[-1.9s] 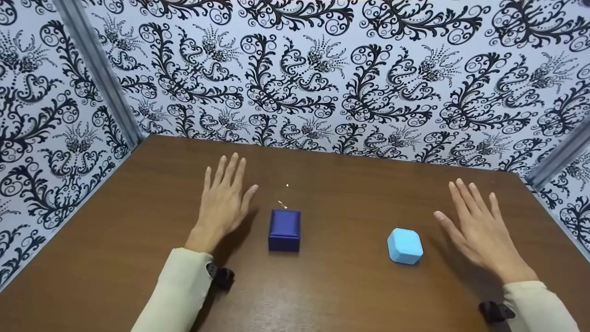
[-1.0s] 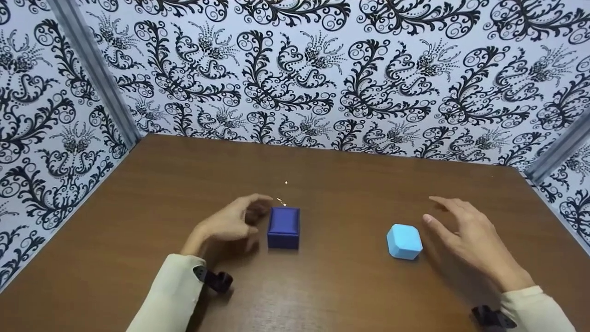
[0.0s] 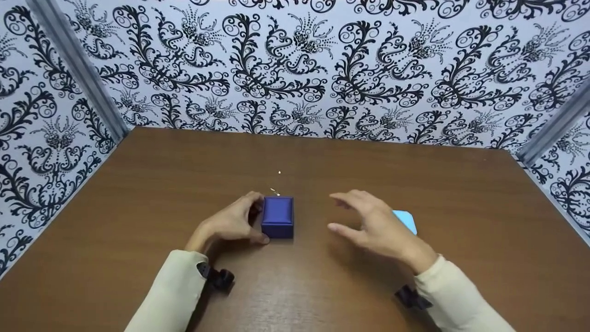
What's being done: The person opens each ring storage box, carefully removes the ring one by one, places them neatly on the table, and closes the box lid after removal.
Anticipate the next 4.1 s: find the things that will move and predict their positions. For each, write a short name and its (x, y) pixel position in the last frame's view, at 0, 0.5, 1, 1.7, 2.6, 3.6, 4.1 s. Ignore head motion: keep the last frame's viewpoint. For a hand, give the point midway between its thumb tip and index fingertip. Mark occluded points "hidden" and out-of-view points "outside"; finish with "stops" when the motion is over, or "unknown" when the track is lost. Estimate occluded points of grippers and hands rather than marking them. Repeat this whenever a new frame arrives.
dark blue ring box: (277, 218) (277, 217) (277, 217) (285, 215) (286, 214) (285, 212) (286, 209)
right hand: (331, 214) (295, 214) (283, 217) (294, 215) (294, 209) (298, 197) (297, 193)

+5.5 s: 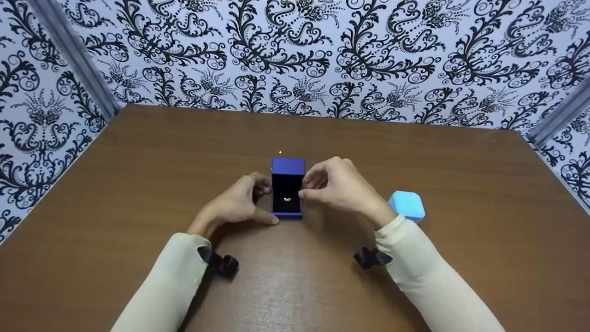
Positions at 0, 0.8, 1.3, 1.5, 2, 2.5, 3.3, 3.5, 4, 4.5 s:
gold ring: (288, 199) (288, 199) (288, 199) (287, 199) (287, 200) (290, 201) (289, 223) (290, 228) (293, 234) (296, 238)
right hand: (302, 192) (295, 198) (292, 201) (291, 202) (291, 205) (294, 208) (293, 228) (295, 234) (298, 239) (301, 242)

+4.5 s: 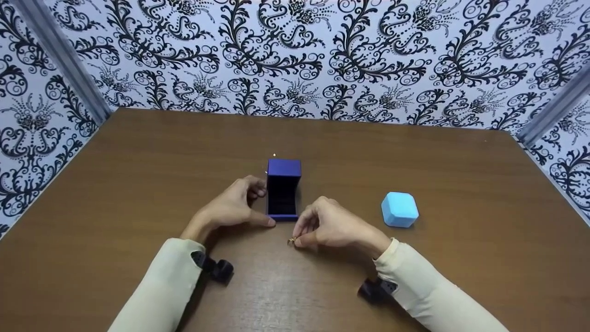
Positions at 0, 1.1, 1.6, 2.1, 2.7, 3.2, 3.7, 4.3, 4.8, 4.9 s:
right hand: (296, 245) (298, 231) (308, 182) (298, 174) (294, 178) (290, 182) (294, 188) (293, 204) stops

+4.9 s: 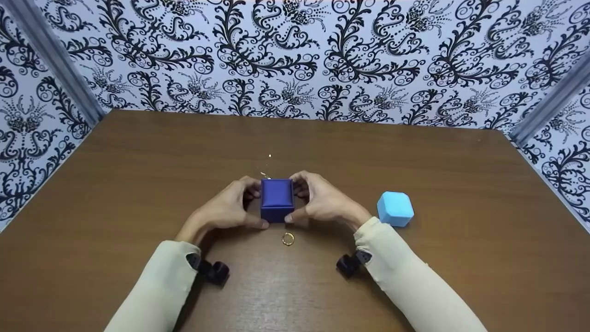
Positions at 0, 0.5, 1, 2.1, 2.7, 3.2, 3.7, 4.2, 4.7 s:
left hand: (269, 211) (269, 211) (271, 201) (364, 197) (394, 206) (396, 206) (398, 210) (399, 209) (399, 205)
right hand: (289, 206) (292, 201) (348, 193) (402, 214) (397, 216) (397, 217) (396, 219) stops

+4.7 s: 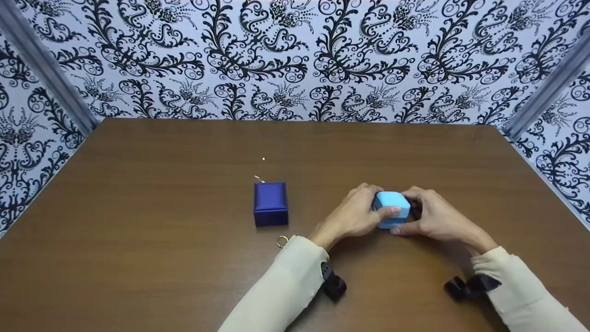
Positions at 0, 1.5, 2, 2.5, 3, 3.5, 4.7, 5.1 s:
left hand: (393, 203) (390, 196) (384, 191) (377, 185) (380, 206) (387, 218) stops

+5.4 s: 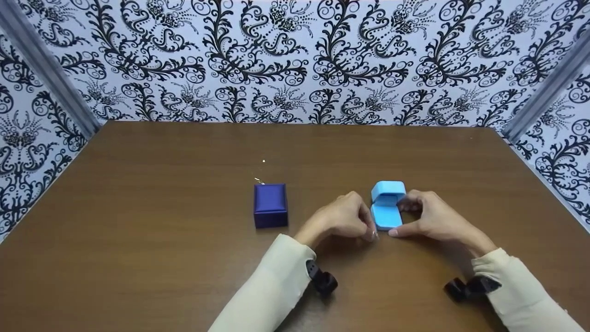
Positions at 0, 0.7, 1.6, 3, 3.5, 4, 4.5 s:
thin silver ring: (375, 236) (368, 253) stops
left hand: (374, 240) (372, 254) (377, 219) (382, 202) (383, 208) (384, 218) (383, 219)

